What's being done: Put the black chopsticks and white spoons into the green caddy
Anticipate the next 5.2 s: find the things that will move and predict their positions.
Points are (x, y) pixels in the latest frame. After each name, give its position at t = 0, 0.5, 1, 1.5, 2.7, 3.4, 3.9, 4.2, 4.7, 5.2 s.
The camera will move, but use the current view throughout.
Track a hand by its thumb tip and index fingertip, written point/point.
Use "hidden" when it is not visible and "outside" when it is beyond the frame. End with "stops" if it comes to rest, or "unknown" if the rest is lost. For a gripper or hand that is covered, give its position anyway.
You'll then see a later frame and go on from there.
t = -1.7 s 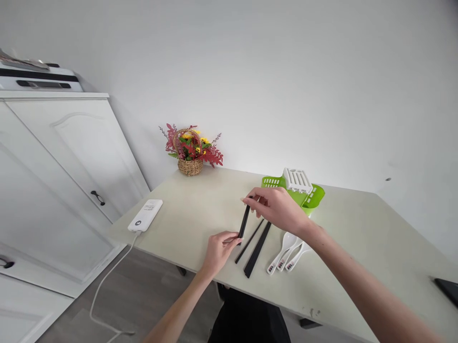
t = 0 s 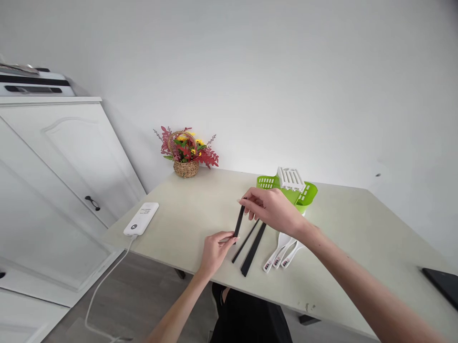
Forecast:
pair of black chopsticks: (240, 219) (250, 205) (277, 161) (270, 173) (273, 170) stops
pair of black chopsticks: (246, 241) (246, 241) (246, 241) (246, 241) (248, 233) (248, 233) (246, 229) (247, 217) (246, 219) (246, 223)
left hand: (238, 238)/(240, 236) (239, 239)/(241, 240) (237, 235)/(239, 245) (237, 234)/(239, 245) (245, 247)/(242, 242) (241, 242)/(239, 241) (241, 238)/(237, 245) (239, 228)/(239, 233) (245, 231)/(244, 236) (245, 236)/(243, 239)
right hand: (241, 201)/(247, 210) (262, 175)/(269, 185) (285, 138)/(290, 146) (272, 155)/(275, 160) (279, 214)/(289, 223) (287, 223)/(295, 233) (283, 225)/(293, 234) (279, 223)/(289, 232) (250, 202)/(249, 195) (248, 202)/(254, 211)

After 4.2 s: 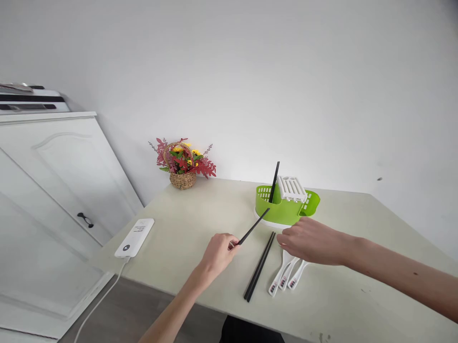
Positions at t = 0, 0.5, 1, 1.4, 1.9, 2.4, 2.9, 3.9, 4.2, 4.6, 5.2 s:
pair of black chopsticks: (250, 231) (248, 235) (249, 241) (249, 243) (255, 241) (290, 161) (271, 184) stops
pair of black chopsticks: (260, 267) (260, 267) (260, 267) (260, 267) (260, 267) (260, 267) (260, 267) (260, 267) (260, 267) (260, 267) (251, 257)
left hand: (241, 246)/(241, 251) (248, 250)/(247, 254) (248, 255)/(247, 258) (247, 262)/(247, 262) (247, 262)/(246, 263) (244, 254)/(246, 261) (243, 253)/(245, 261) (244, 252)/(245, 261) (244, 253)/(245, 261) (245, 253)/(246, 260) (244, 251)/(245, 251)
right hand: (284, 240)/(296, 250) (252, 220)/(251, 210) (250, 220)/(256, 230) (251, 228)/(257, 237) (265, 220)/(272, 231) (301, 142)/(309, 150) (272, 167)/(277, 172) (268, 160)/(268, 159) (267, 205)/(265, 208) (285, 239)/(272, 240) (266, 225)/(267, 231)

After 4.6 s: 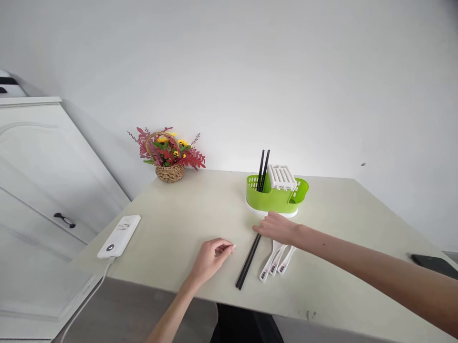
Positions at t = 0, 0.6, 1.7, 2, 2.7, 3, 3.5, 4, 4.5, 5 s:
pair of black chopsticks: (250, 258) (241, 249) (227, 235) (226, 234) (229, 233) (230, 235) (229, 233) stops
left hand: (235, 246)/(236, 252) (234, 244)/(235, 243) (229, 249)/(234, 247) (228, 250)/(234, 242) (231, 254)/(237, 248) (232, 254)/(239, 251) (229, 253)/(236, 248) (229, 253)/(234, 250) (228, 252)/(233, 251) (229, 251)/(231, 253)
right hand: (274, 228)/(262, 230) (255, 216)/(257, 222) (224, 223)/(228, 227) (222, 221)/(228, 224) (226, 220)/(235, 223) (225, 223)/(231, 229) (222, 223)/(230, 231) (227, 220)/(236, 231) (222, 222)/(230, 232) (223, 221)/(231, 230)

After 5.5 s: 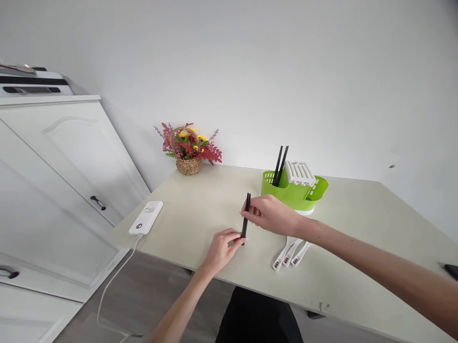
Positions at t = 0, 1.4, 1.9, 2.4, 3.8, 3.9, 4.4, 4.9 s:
pair of black chopsticks: (245, 217) (251, 217) (249, 219) (252, 220) (264, 235) (263, 228) (263, 155) (273, 154)
left hand: (246, 239)/(250, 241) (249, 240)/(248, 243) (248, 241)/(246, 244) (248, 241)/(248, 243) (271, 208)/(268, 215) (268, 198)/(265, 204) (254, 127)/(248, 131) (276, 136)/(270, 139)
right hand: (244, 212)/(248, 218) (244, 222)/(249, 229) (244, 222)/(248, 230) (246, 220)/(252, 232) (257, 239)/(274, 252) (259, 239)/(277, 252) (303, 246)/(306, 263) (356, 253)/(354, 266)

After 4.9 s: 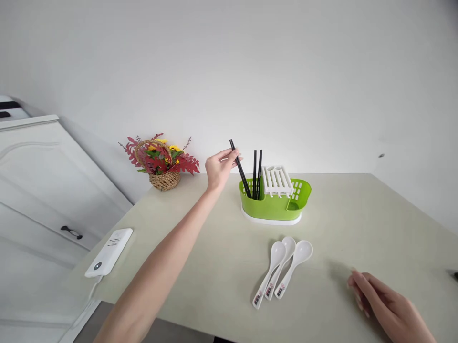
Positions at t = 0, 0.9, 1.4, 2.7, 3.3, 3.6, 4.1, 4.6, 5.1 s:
pair of black chopsticks: (240, 171) (249, 175) stops
white soup spoon: (270, 272) (270, 272) (270, 272) (238, 228) (241, 179) stops
left hand: (240, 148)/(238, 150) (250, 165)/(247, 165) unknown
right hand: (351, 280)/(352, 293) (347, 277)/(348, 292) (350, 277)/(346, 287) (354, 280)/(348, 288) (348, 275)/(347, 288) (347, 276)/(346, 289) (347, 276)/(347, 289) (348, 275)/(345, 284) (351, 273)/(345, 281)

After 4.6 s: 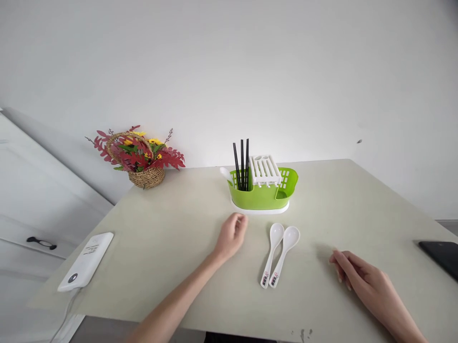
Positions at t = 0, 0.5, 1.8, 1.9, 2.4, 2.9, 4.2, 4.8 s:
white soup spoon: (272, 253) (269, 255) (230, 173) (229, 176) (231, 186) stops
white soup spoon: (285, 254) (285, 254) (285, 254) (285, 254) (285, 254) (285, 254) (274, 246) (251, 222)
left hand: (245, 220)/(246, 223) (281, 241)/(282, 231) (227, 169)/(217, 158) (230, 176)/(222, 165) (232, 188)/(225, 179) (227, 188)/(220, 177) (273, 251)/(280, 261) (239, 242)/(246, 222)
right hand: (332, 257)/(330, 265) (335, 255)/(329, 263) (332, 258)/(331, 268) (332, 258)/(332, 270) (331, 261)/(332, 271) (331, 261)/(331, 272) (330, 258)/(330, 270) (248, 227)/(248, 215)

